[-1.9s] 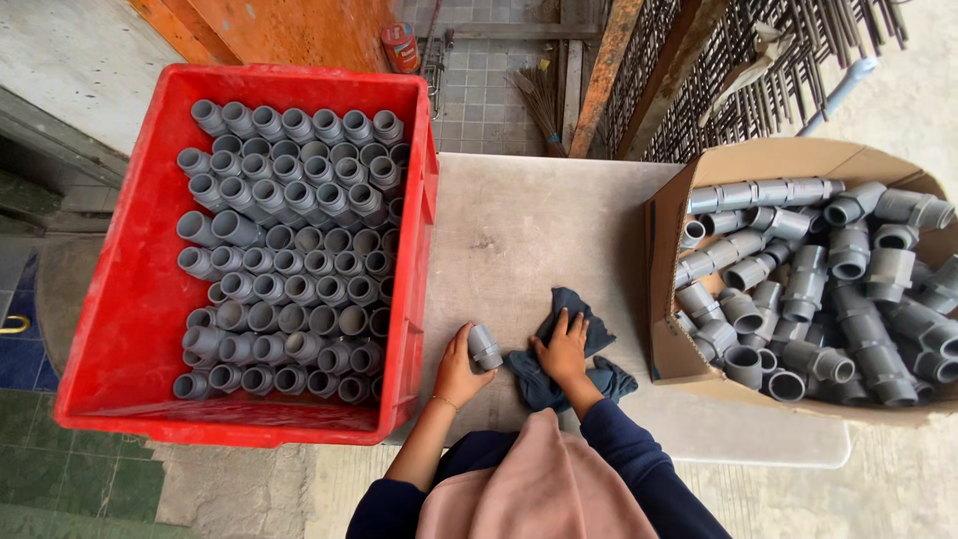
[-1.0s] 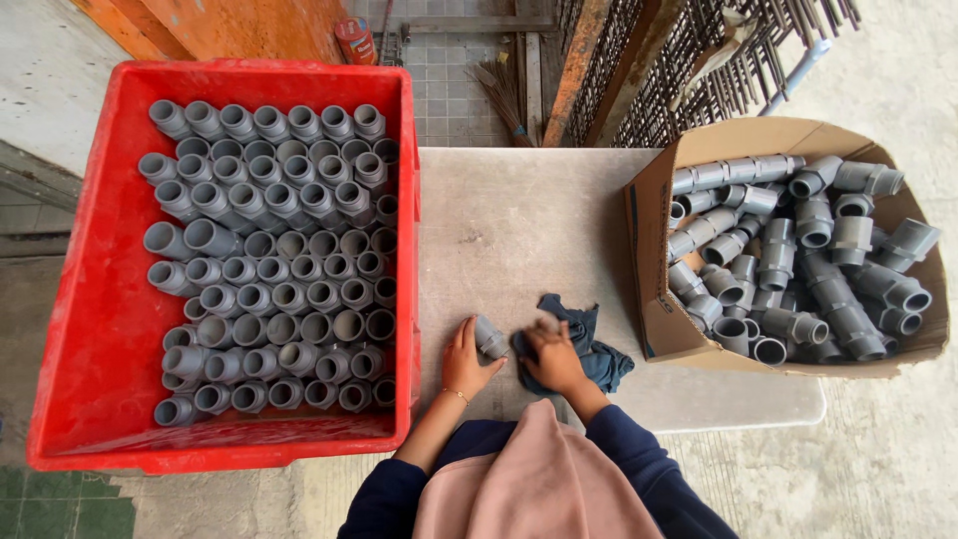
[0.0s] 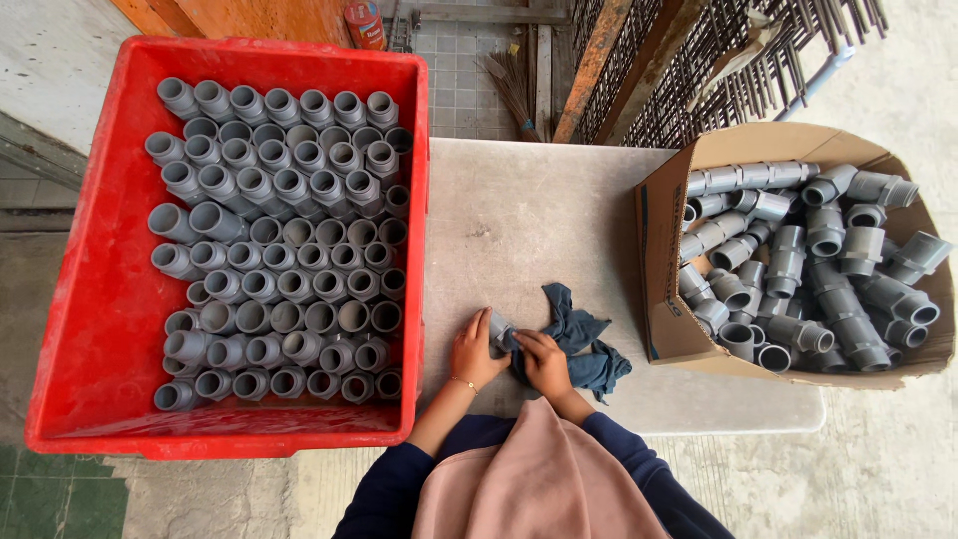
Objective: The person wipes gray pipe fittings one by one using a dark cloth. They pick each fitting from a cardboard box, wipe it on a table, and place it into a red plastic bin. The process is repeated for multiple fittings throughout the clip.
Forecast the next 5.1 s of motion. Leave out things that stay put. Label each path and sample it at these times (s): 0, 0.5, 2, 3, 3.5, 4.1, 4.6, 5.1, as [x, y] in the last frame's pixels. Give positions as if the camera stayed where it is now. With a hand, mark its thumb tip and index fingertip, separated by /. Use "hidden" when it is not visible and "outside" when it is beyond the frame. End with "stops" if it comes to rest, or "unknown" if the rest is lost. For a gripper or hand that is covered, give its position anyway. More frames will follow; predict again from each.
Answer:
gray pipe fitting: [500, 331] [500, 333] [510, 318] [504, 319] [506, 318] [508, 322] [502, 310] [504, 319]
dark cloth: [576, 346] [577, 347] [582, 332] [575, 329] [579, 334] [583, 336] [587, 327] [586, 321]
left hand: [506, 357]/[491, 307] [506, 359]/[493, 306] [513, 347]/[515, 322] [501, 340]/[493, 314] [495, 337]/[497, 314] [505, 340]/[495, 318] stops
right hand: [521, 344]/[510, 334] [521, 349]/[508, 341] [526, 314]/[510, 298] [559, 312]/[548, 289] [540, 344]/[522, 327] [541, 337]/[527, 317] [531, 313]/[510, 296] [539, 303]/[521, 283]

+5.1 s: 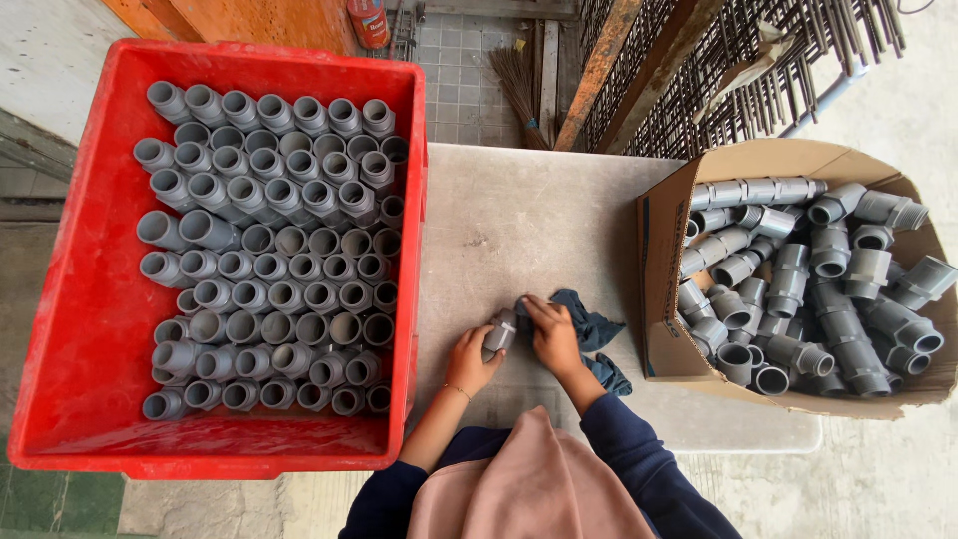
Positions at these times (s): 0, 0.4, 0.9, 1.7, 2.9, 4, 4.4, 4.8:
gray pipe fitting: [500, 332] [499, 330] [497, 333] [499, 339] [503, 348] [505, 359] [518, 363] [519, 362]
left hand: [502, 352]/[494, 325] [500, 350]/[491, 324] [502, 352]/[488, 328] [507, 368]/[501, 315] [504, 371]/[499, 316] [508, 384]/[500, 326] [519, 385]/[513, 327] [520, 387]/[511, 330]
right hand: [536, 319]/[519, 298] [543, 332]/[524, 313] [541, 339]/[519, 324] [512, 355]/[498, 336] [533, 350]/[525, 330] [530, 363]/[522, 345] [541, 369]/[529, 353] [537, 361]/[529, 350]

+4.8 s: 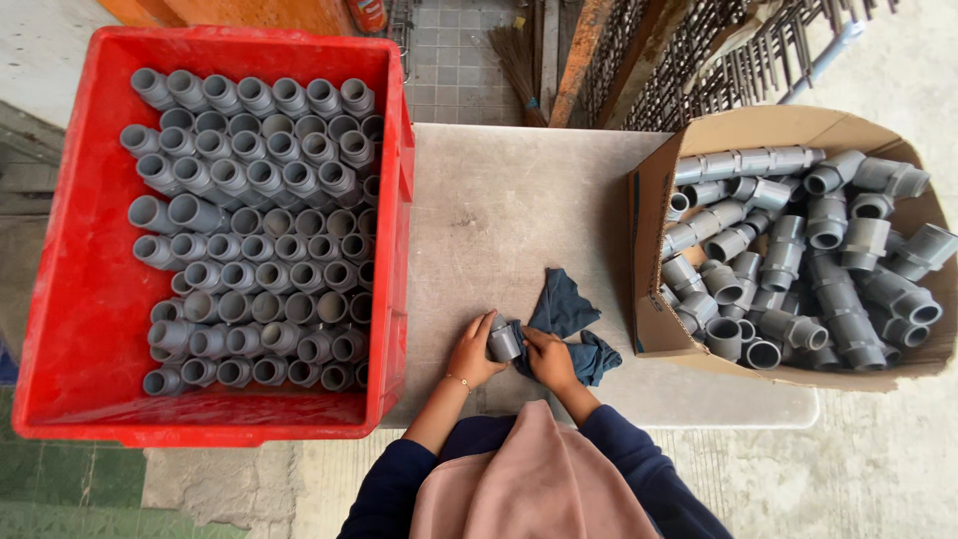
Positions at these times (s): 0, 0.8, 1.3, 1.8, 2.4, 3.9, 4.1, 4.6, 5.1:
right hand: [522, 339]/[515, 328] [523, 341]/[511, 330] [524, 340]/[514, 330] [527, 342]/[521, 328] [519, 360]/[500, 340] [530, 346]/[515, 331] [511, 358]/[502, 337] [520, 367]/[497, 342] [528, 350]/[507, 328]

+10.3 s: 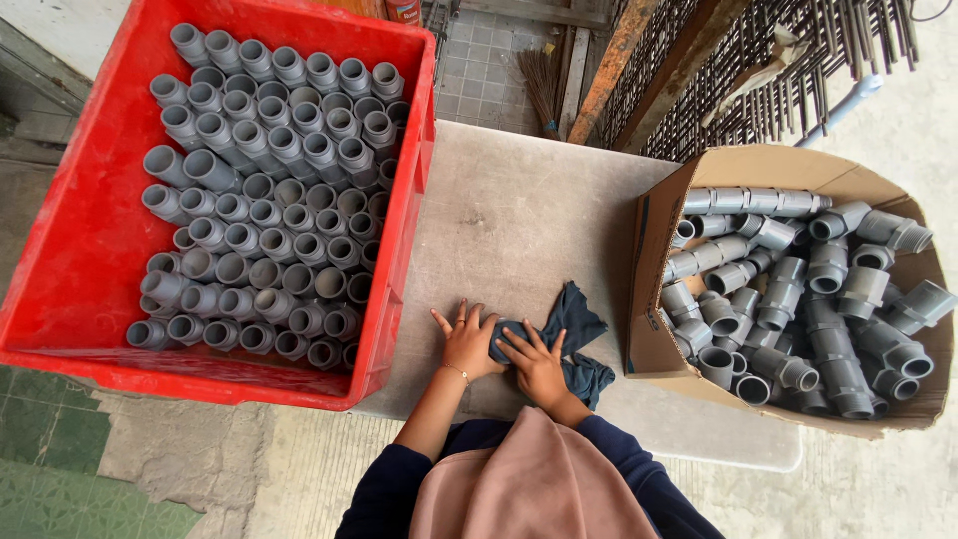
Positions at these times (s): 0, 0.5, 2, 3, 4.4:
gray pipe fitting: hidden hidden hidden [503, 321] [354, 128]
dark cloth: [566, 343] [568, 342] [567, 340] [579, 317] [579, 317]
left hand: [500, 368]/[498, 318] [502, 370]/[495, 315] [513, 375]/[476, 312] [512, 354]/[496, 297] [349, 185]/[358, 152]
right hand: [520, 357]/[493, 341] [522, 347]/[499, 325] [533, 355]/[510, 332] [525, 353]/[541, 297] [381, 182]/[382, 149]

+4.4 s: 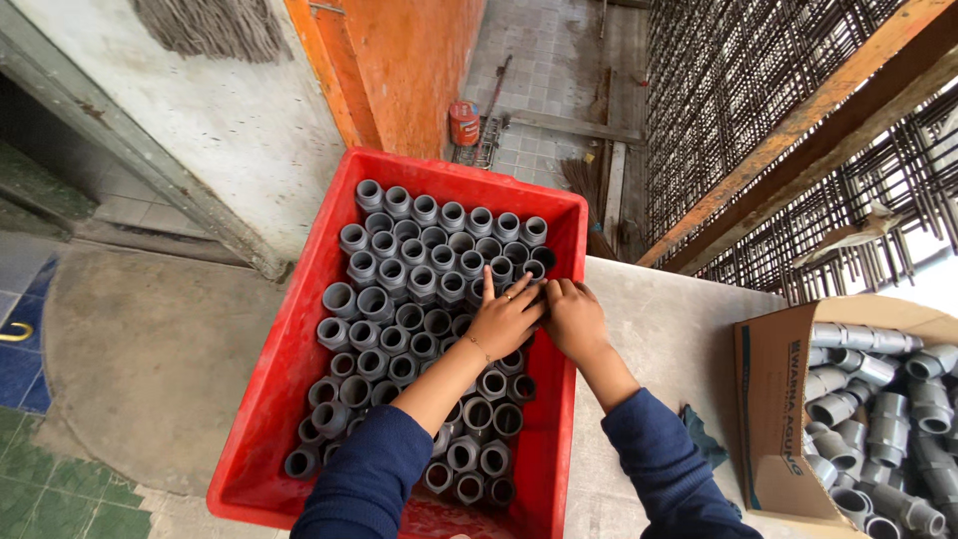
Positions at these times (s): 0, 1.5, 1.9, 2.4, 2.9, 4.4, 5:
gray pipe fitting: [533, 274] [545, 292] hidden hidden hidden hidden hidden
left hand: [532, 328]/[549, 302] [514, 302]/[522, 290] [511, 300]/[517, 293] [523, 328]/[530, 285] [526, 341]/[532, 282] [674, 381]/[693, 314] [900, 474]/[935, 428]
right hand: [544, 318]/[551, 290] [559, 313]/[548, 301] [552, 295]/[544, 286] [541, 317]/[544, 277] [532, 332]/[536, 289] [697, 387]/[714, 329] [905, 492]/[936, 438]

